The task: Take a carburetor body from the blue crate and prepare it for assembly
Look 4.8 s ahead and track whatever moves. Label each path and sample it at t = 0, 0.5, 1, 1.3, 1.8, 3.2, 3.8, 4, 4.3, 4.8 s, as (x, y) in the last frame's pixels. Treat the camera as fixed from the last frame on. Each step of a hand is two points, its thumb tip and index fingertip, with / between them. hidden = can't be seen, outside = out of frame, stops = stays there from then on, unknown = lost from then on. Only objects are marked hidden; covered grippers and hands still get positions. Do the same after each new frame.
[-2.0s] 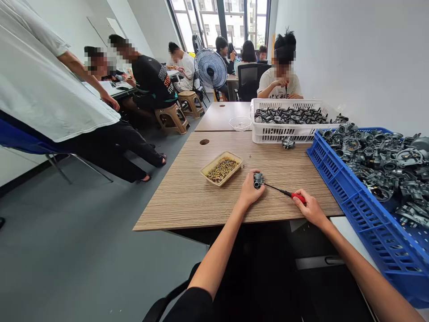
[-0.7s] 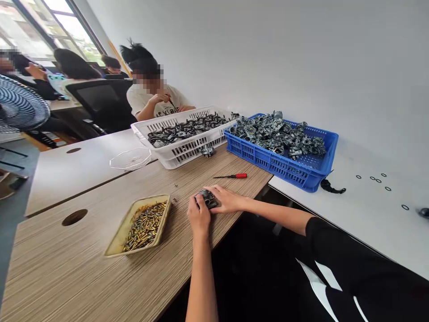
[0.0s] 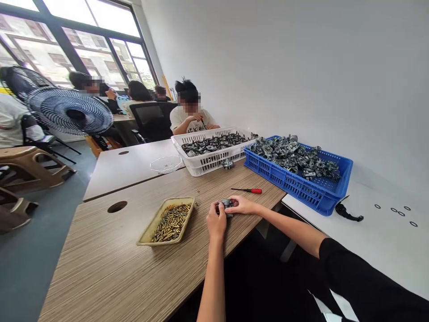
gray metal carburetor body: (226, 207) (246, 193) (368, 166) (410, 203) outside outside stops
right hand: (223, 212)/(226, 205) (244, 202)/(244, 189) (357, 171)/(367, 162) (395, 202)/(411, 205) (415, 224)/outside (313, 172)/(316, 168) (302, 168)/(307, 160) (303, 169)/(308, 160) stops

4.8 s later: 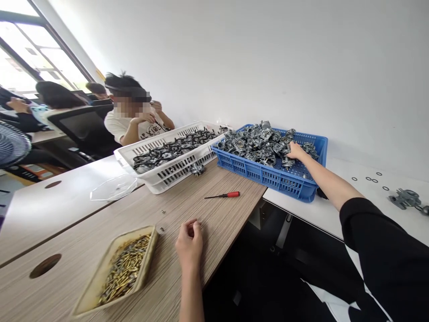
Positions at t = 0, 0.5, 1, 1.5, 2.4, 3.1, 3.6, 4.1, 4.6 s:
gray metal carburetor body: (290, 148) (284, 140) (206, 208) (198, 220) (201, 223) stops
black wristwatch: (322, 193) (322, 193) (322, 193) (322, 193) (322, 193) (336, 180) (334, 181) (345, 193) (336, 201)
left hand: (197, 222)/(198, 221) (198, 221)/(199, 221) (182, 225)/(188, 223) (181, 223)/(186, 220) (190, 221)/(195, 219) stops
right hand: (284, 156)/(288, 145) (278, 146)/(283, 135) (205, 217)/(207, 199) (201, 224)/(196, 212) (319, 188)/(327, 179) (334, 189)/(337, 188) (332, 190)/(335, 187) (336, 175)/(344, 185) (321, 188)/(330, 198)

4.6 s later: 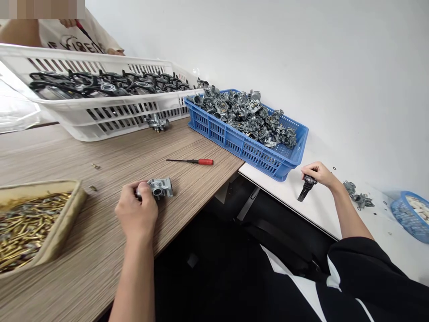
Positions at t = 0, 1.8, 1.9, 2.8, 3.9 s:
left hand: (143, 186)/(147, 183) (137, 183)/(148, 183) (136, 183)/(149, 184) (93, 193)/(97, 186) outside

